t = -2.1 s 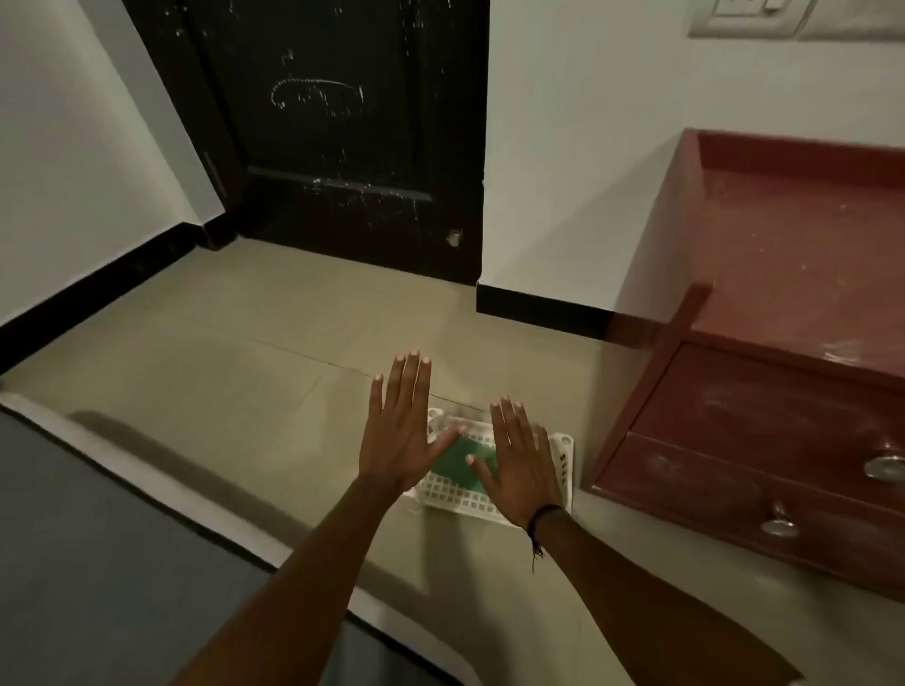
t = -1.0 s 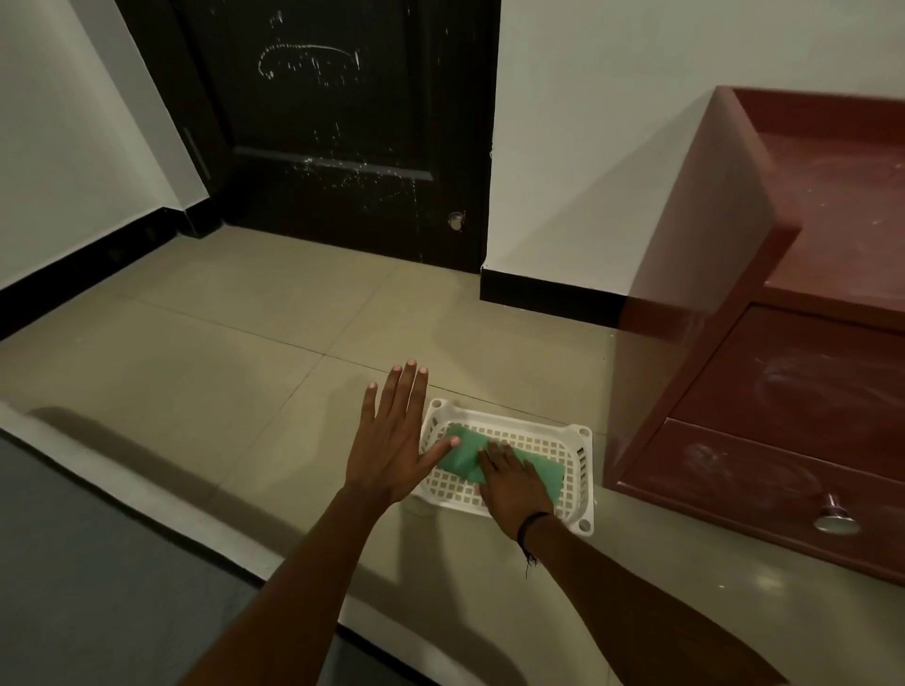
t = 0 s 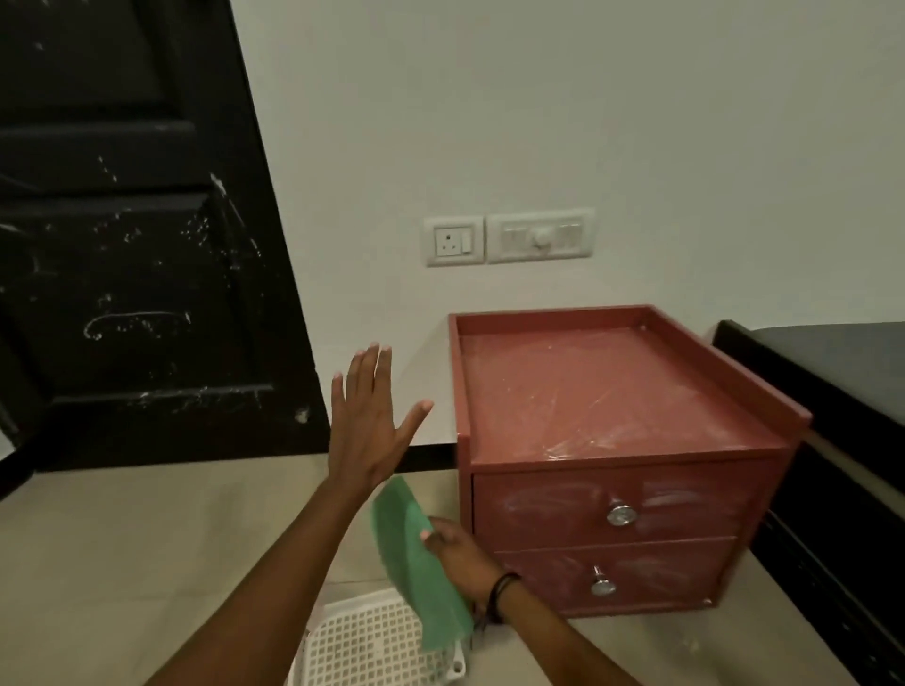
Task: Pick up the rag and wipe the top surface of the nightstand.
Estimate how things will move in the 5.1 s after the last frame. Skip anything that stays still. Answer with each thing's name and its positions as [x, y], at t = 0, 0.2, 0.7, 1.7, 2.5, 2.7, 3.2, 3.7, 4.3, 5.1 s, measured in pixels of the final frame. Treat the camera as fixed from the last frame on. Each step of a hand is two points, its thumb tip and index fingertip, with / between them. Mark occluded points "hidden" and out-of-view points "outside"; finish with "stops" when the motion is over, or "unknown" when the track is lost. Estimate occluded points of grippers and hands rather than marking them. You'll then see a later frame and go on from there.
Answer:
green rag: [419, 566] [444, 486] [532, 322] [503, 337] [530, 395] [503, 351] [516, 371] [534, 435] [500, 346] [538, 395]
left hand: [425, 397]/[383, 349] [450, 353]/[407, 299] [477, 368]/[440, 321] [497, 367]/[462, 349] [497, 358]/[463, 352] [497, 358]/[465, 348] [500, 359]/[465, 352] [499, 358]/[461, 352] [499, 360]/[466, 347] [506, 381]/[471, 353]
right hand: [423, 536]/[405, 540] [442, 443]/[433, 459] [544, 336]/[531, 303] [473, 348]/[466, 344] [498, 415]/[481, 406] [478, 368]/[471, 365] [487, 391]/[473, 381] [507, 461]/[482, 439] [478, 359]/[472, 361] [512, 414]/[491, 405]

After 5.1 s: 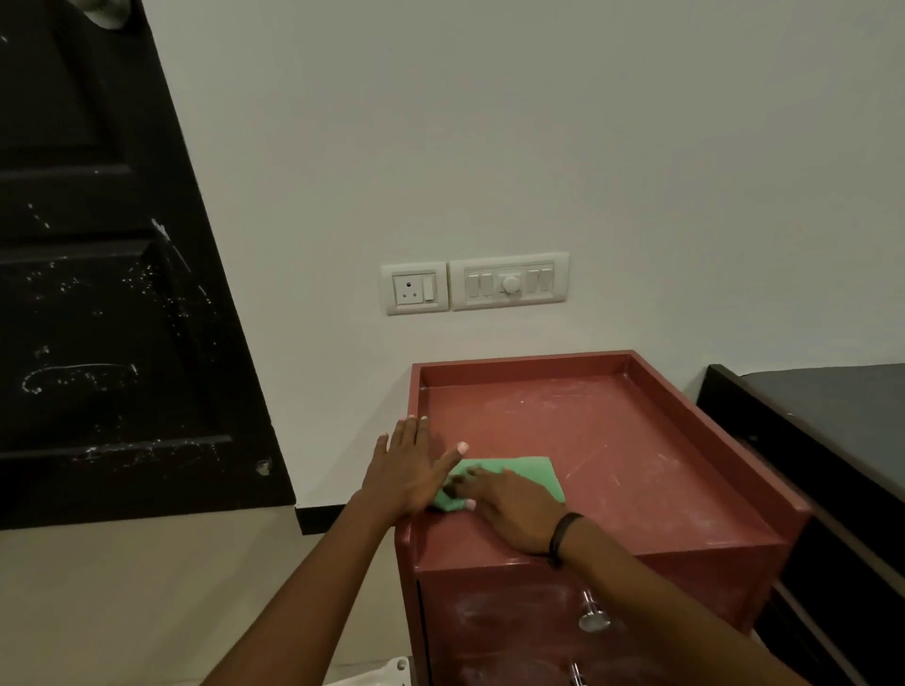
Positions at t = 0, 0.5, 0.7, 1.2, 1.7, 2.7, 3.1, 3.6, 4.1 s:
green rag: [498, 478] [520, 445] [505, 401] [523, 436] [560, 494] [579, 490] [599, 483] [587, 384] [646, 489]
left hand: [463, 458]/[429, 419] [488, 437]/[461, 410] [493, 443]/[466, 412] [491, 439]/[464, 414] [487, 432]/[467, 414] [489, 437]/[466, 415] [541, 454]/[520, 448] [550, 473]/[517, 439] [555, 470]/[520, 439]
right hand: [469, 498]/[448, 484] [504, 460]/[485, 443] [488, 411]/[477, 400] [506, 453]/[488, 437] [545, 518]/[516, 494] [566, 511]/[538, 489] [578, 501]/[553, 480] [573, 388]/[561, 380] [628, 504]/[600, 479]

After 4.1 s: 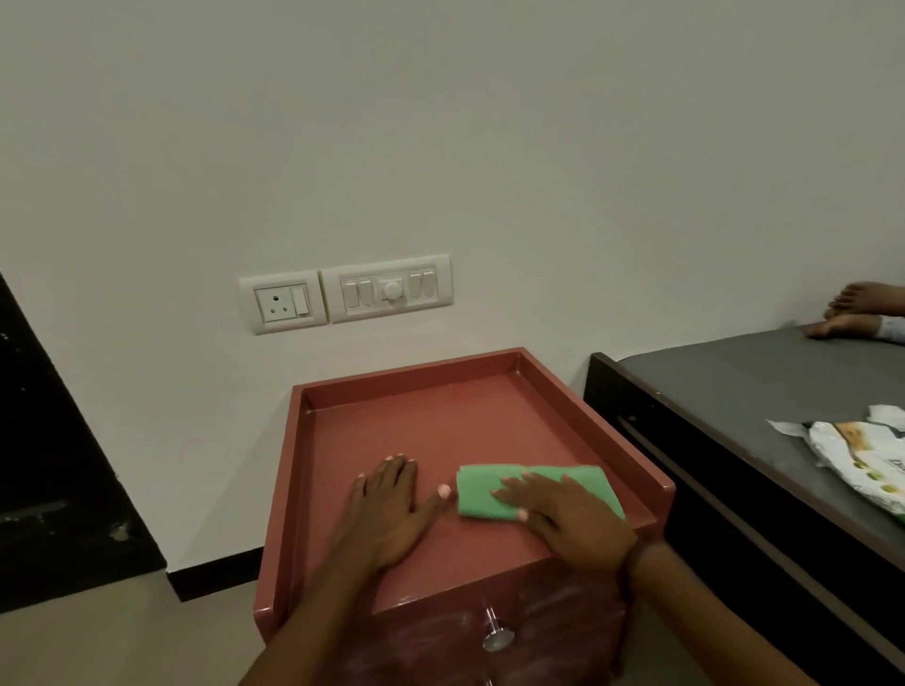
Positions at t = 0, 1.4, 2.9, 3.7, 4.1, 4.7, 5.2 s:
green rag: [537, 489] [498, 389] [524, 485] [453, 394] [455, 479] [428, 477] [380, 409]
left hand: [445, 487]/[413, 455] [447, 490]/[413, 457] [435, 477]/[406, 447] [436, 478]/[405, 450] [397, 447]/[375, 438] [349, 466]/[366, 470] [378, 468]/[359, 449]
right hand: [521, 508]/[494, 486] [486, 396]/[481, 386] [506, 505]/[480, 483] [438, 400]/[427, 391] [428, 501]/[410, 480] [401, 493]/[380, 476] [364, 418]/[355, 407]

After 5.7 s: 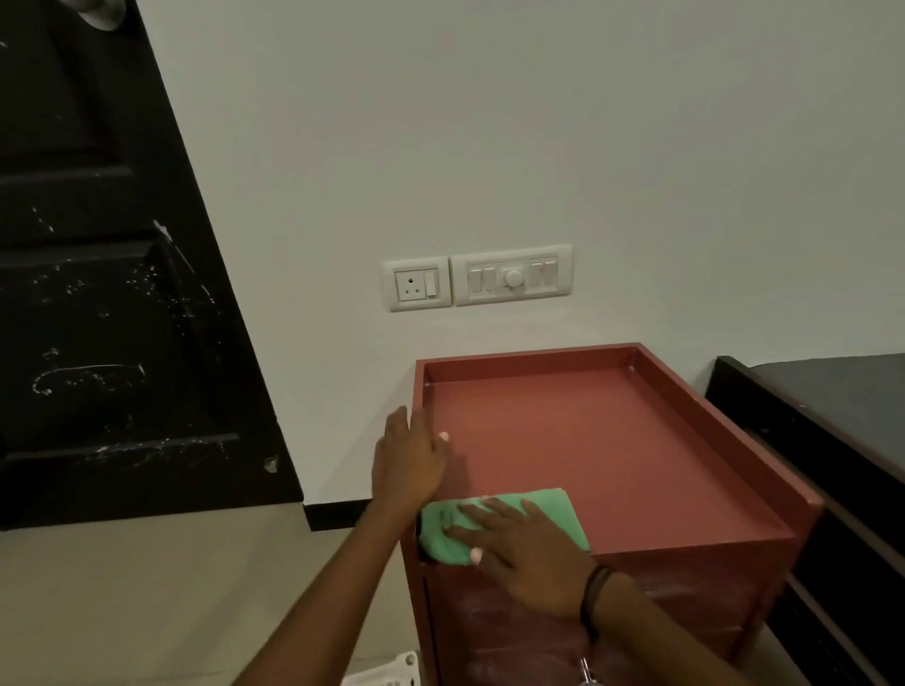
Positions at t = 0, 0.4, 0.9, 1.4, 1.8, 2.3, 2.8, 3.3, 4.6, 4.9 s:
green rag: [502, 523] [484, 455] [467, 393] [491, 530] [483, 446] [476, 421] [536, 473] [520, 392] [590, 375] [616, 401]
left hand: [440, 431]/[422, 414] [437, 423]/[430, 439] [443, 425]/[416, 418] [452, 426]/[419, 424] [448, 425]/[426, 423] [451, 431]/[426, 431] [463, 440]/[437, 425] [462, 441]/[434, 419] [548, 476]/[516, 435] [550, 474]/[516, 435]
right hand: [475, 549]/[449, 523] [451, 471]/[435, 452] [440, 402]/[437, 396] [459, 563]/[435, 534] [458, 460]/[441, 440] [455, 434]/[442, 418] [514, 489]/[488, 467] [504, 397]/[493, 387] [582, 377]/[580, 381] [603, 406]/[596, 391]

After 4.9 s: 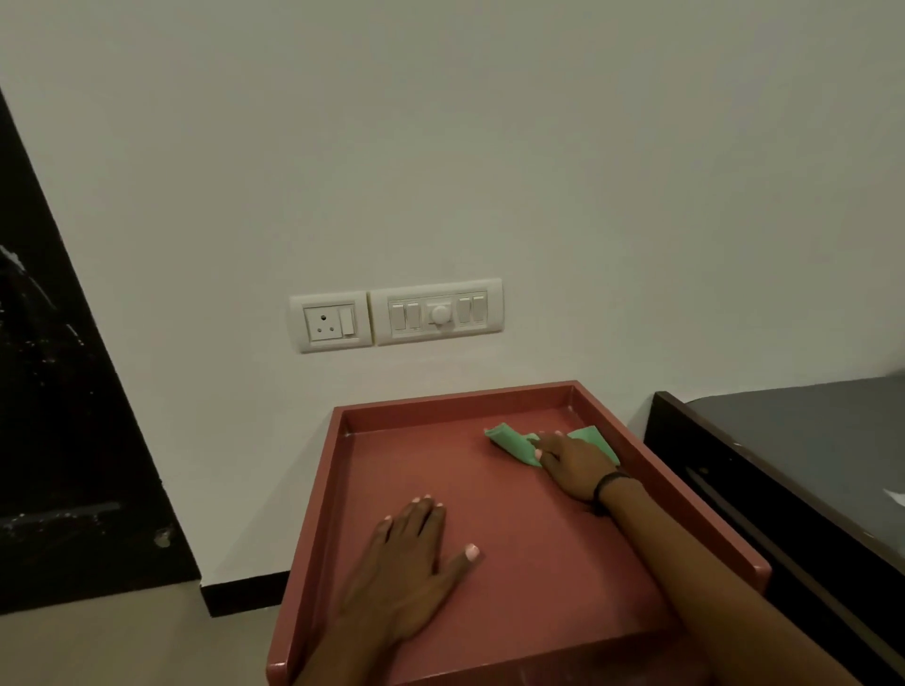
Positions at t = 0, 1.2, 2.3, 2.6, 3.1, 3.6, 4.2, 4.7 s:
green rag: [553, 447] [547, 421] [520, 475] [505, 426] [459, 590] [407, 511] [397, 472] [398, 675]
left hand: [474, 548]/[441, 495] [491, 548]/[446, 498] [377, 508]/[363, 493] [365, 492]/[356, 477] [363, 484]/[349, 470] [346, 471]/[338, 459] [359, 478]/[353, 472] [355, 479]/[347, 479]
right hand: [539, 454]/[532, 435] [541, 427]/[537, 413] [507, 482]/[499, 463] [492, 429]/[489, 420] [437, 613]/[426, 583] [354, 538]/[354, 503] [360, 495]/[354, 477] outside/[325, 665]

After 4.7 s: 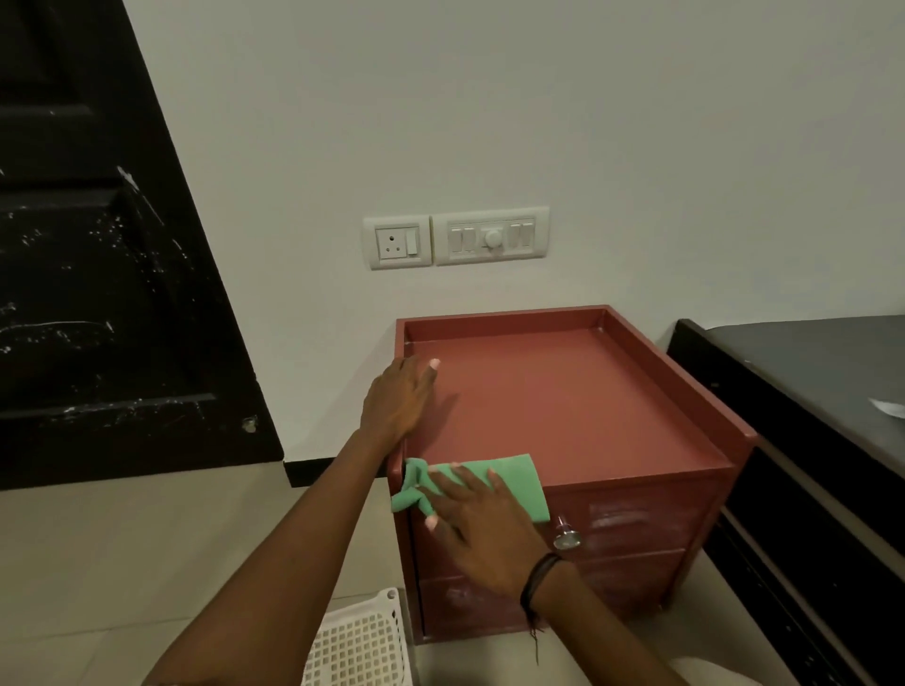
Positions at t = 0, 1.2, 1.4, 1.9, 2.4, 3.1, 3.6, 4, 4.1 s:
green rag: [472, 487] [519, 383] [568, 446] [584, 383] [572, 344] [608, 476] [608, 477] [610, 480] [607, 473]
left hand: [433, 362]/[420, 368] [443, 392]/[429, 385] [455, 402]/[437, 390] [517, 417]/[493, 393] [520, 418]/[493, 393] [520, 426]/[501, 410] [515, 430]/[503, 419] [498, 443]/[474, 423] [495, 448]/[462, 422]
right hand: [432, 516]/[420, 481] [501, 398]/[485, 384] [552, 470]/[525, 450] [562, 390]/[552, 375] [554, 349]/[552, 340] [578, 486]/[562, 457] [569, 478]/[562, 452] [579, 473]/[573, 458] [576, 467]/[569, 453]

